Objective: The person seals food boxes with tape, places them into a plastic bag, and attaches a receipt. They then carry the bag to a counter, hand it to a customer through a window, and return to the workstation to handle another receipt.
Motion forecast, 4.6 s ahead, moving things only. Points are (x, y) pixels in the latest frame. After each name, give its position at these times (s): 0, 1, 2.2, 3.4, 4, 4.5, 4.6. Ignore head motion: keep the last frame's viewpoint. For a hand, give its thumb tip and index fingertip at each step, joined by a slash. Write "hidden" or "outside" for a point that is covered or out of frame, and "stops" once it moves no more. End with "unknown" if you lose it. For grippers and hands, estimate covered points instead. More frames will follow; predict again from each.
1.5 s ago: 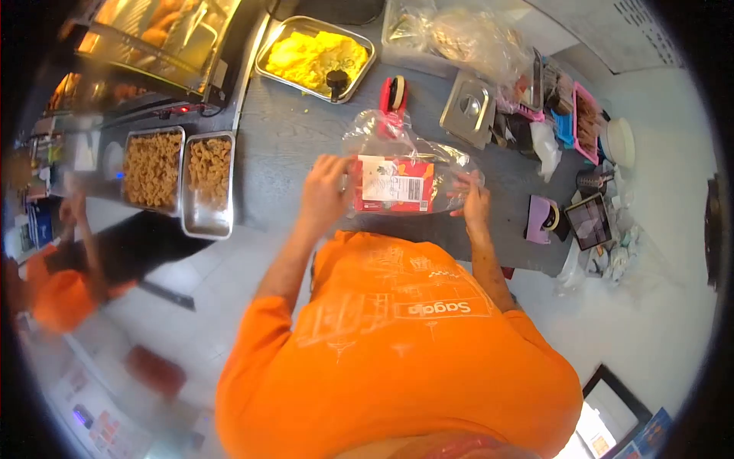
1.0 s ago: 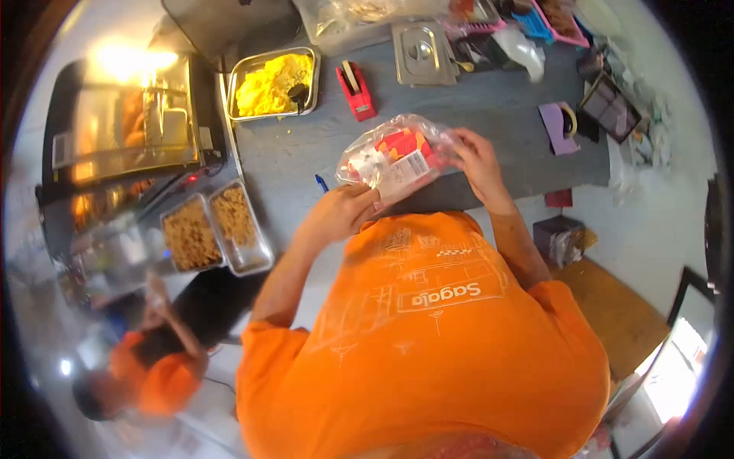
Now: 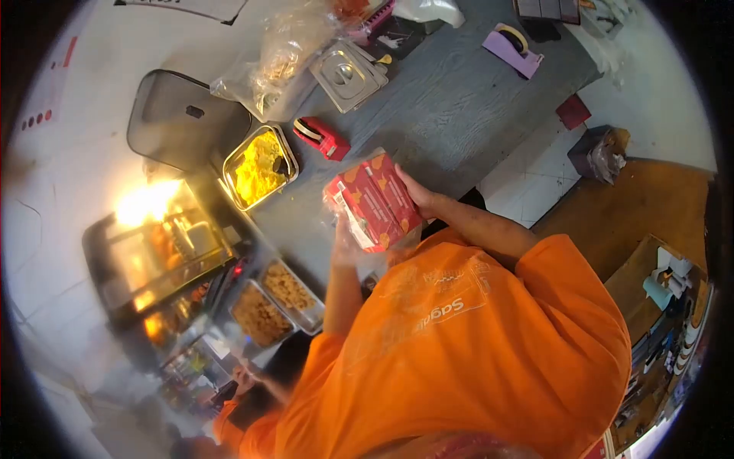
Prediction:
red food box in clear plastic bag: (373, 203) (375, 196) (417, 189) (443, 118) (484, 109) (481, 91) (443, 96)
left hand: (339, 206)/(363, 192) (387, 247)/(385, 234) (354, 201)/(363, 186) (435, 132)/(426, 123) (434, 84)/(441, 73) (412, 61)/(400, 51) (396, 79)/(388, 66)
right hand: (394, 166)/(374, 182) (401, 190)/(392, 157) (452, 112)/(448, 113) (422, 142)/(416, 123) (452, 159)/(438, 135) (488, 95)/(478, 72) (458, 102)/(444, 90)

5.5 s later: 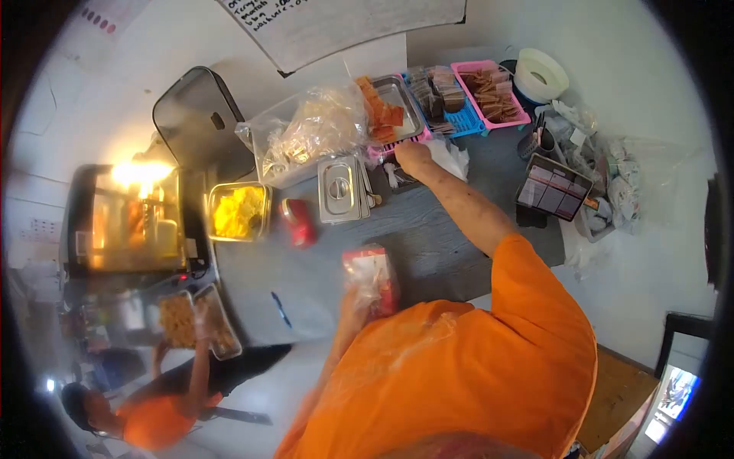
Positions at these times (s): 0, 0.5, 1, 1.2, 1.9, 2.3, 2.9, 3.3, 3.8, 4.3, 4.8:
right hand: (402, 158)/(403, 156) (387, 285)/(389, 286) (376, 292)/(374, 293) (379, 291)/(377, 291) (370, 294)/(369, 293) (369, 293)/(368, 293) (371, 295)/(371, 294) (370, 299)/(371, 298) (371, 289)/(370, 286) (374, 288)/(369, 287) (371, 304)/(370, 301)

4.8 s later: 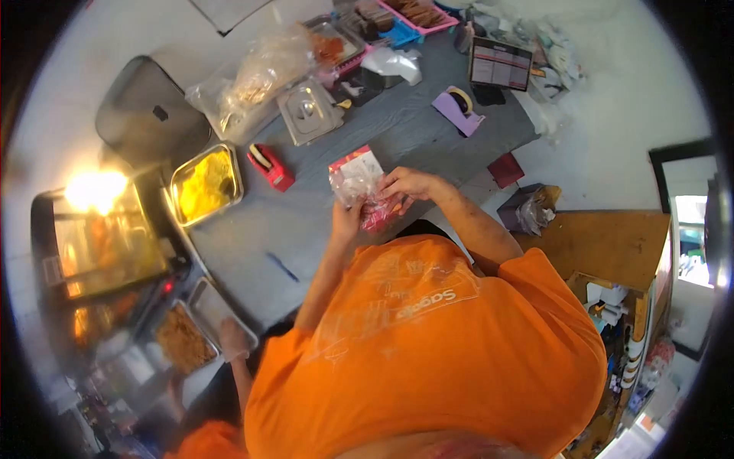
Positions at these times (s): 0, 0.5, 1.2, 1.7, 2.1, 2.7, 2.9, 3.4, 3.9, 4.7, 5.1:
red food box in clear plastic bag: (365, 188) (365, 188) (366, 183) (401, 169) (452, 133) (431, 145) stops
left hand: (361, 194)/(363, 190) (362, 194)/(367, 191) (363, 191)/(370, 192) (409, 185)/(395, 171) (441, 143)/(434, 143) (414, 155)/(401, 153) (397, 156)/(385, 156) (384, 167)/(379, 164) (365, 50)/(360, 54) (358, 65)/(345, 67) (369, 75)/(348, 72)
right hand: (379, 194)/(376, 196) (374, 187)/(371, 188) (383, 198)/(386, 193) (395, 164)/(394, 158) (515, 98)/(524, 93) (512, 85)/(520, 83) (472, 65)/(474, 62) (346, 83)/(344, 75) (369, 64)/(368, 62) (375, 71)/(372, 66) (477, 114)/(474, 109)

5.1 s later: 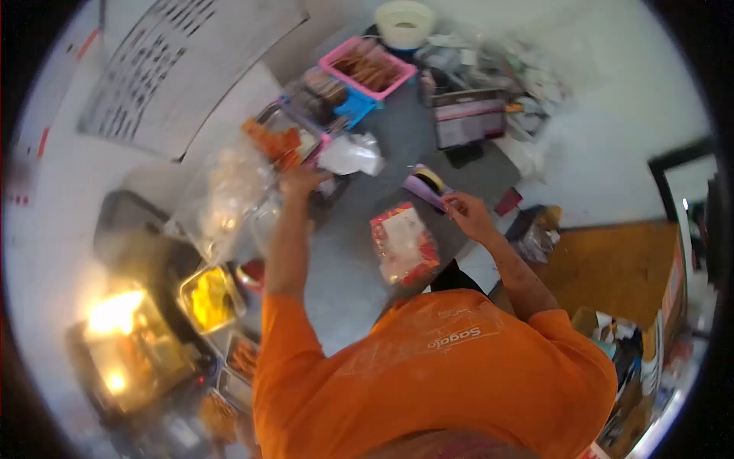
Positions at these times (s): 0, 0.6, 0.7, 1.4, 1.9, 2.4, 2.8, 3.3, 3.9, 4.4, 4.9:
small bagged red food order with receipt: hidden hidden hidden hidden hidden hidden hidden hidden (677, 374) hidden (645, 409)
left hand: (328, 178)/(308, 175) (489, 244)/(485, 230) (541, 284)/(541, 274) (549, 339)/(551, 325) (578, 375)/(579, 361) (574, 384)/(571, 371) (575, 385)/(573, 377) (569, 379)/(569, 371) (582, 383)/(583, 375) (642, 417)/(644, 409) (631, 410)/(633, 394)
right hand: (444, 208)/(441, 201) (561, 304)/(560, 297) (576, 321)/(576, 315) (563, 353)/(563, 348) (611, 380)/(612, 377) unknown

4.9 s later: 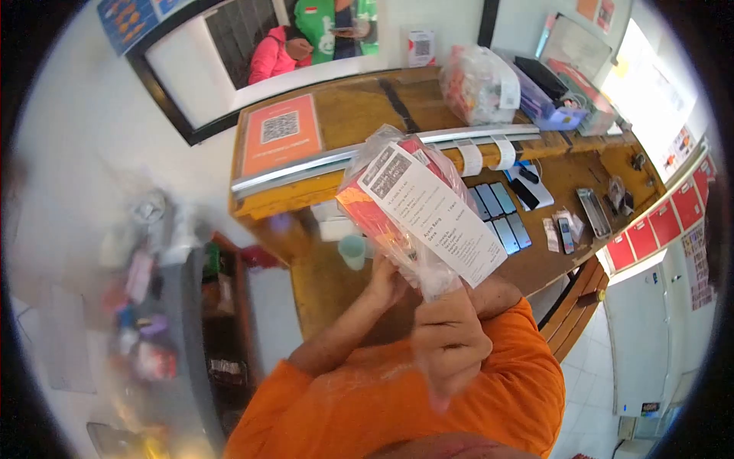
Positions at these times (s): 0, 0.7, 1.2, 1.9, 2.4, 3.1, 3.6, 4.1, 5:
small bagged red food order with receipt: (411, 207) (293, 119) (334, 67) (343, 72) (343, 72) hidden hidden hidden hidden
bunch of white paper receipts: (378, 173) (378, 173) (378, 173) (378, 173) (378, 173) (378, 173) (340, 184) hidden hidden
left hand: (389, 253)/(401, 226) (230, 172)/(244, 152) (279, 314)/(274, 313) (294, 294)/(292, 301) (301, 296)/(298, 305) (299, 295)/(296, 303) (286, 326)/(293, 328) (247, 364)/(250, 362) (197, 177)/(200, 181)
right hand: (467, 391)/(453, 355) (324, 115)/(321, 98) (345, 52)/(332, 58) (438, 223)/(450, 218) (432, 260)/(442, 265) (447, 287)/(460, 291) (345, 146)/(347, 146) (421, 243)/(422, 253) (393, 230)/(398, 232)

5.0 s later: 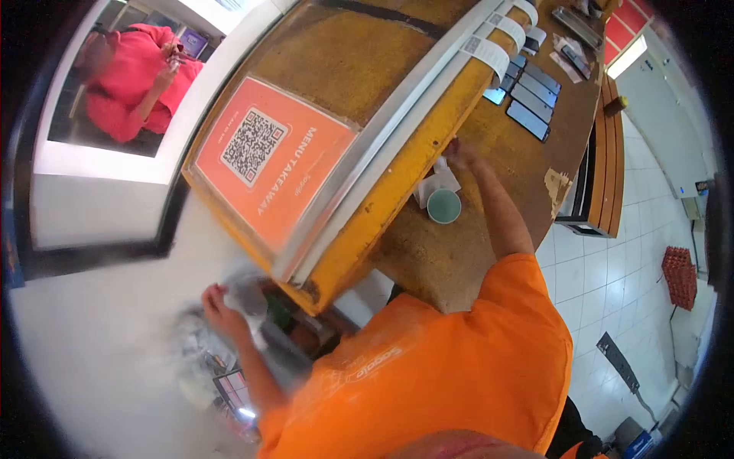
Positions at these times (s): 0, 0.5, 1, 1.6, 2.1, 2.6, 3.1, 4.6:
bunch of white paper receipts: hidden (468, 156) (251, 299) (301, 359) (320, 388) (335, 444) (332, 457) (315, 455)
white paper slip: hidden hidden hidden (159, 71) (208, 66) (198, 377) outside outside
left hand: (213, 291)/(220, 289) (208, 270)/(227, 224) (227, 303)/(243, 288) (306, 362)/(287, 348) (316, 392)/(311, 377) (330, 450)/(329, 443) outside outside
right hand: (442, 151)/(445, 148) (475, 156)/(482, 122) (157, 178)/(156, 166) (190, 54)/(203, 65) (214, 69)/(216, 62) (234, 383)/(218, 378) outside (293, 458)/(292, 454)

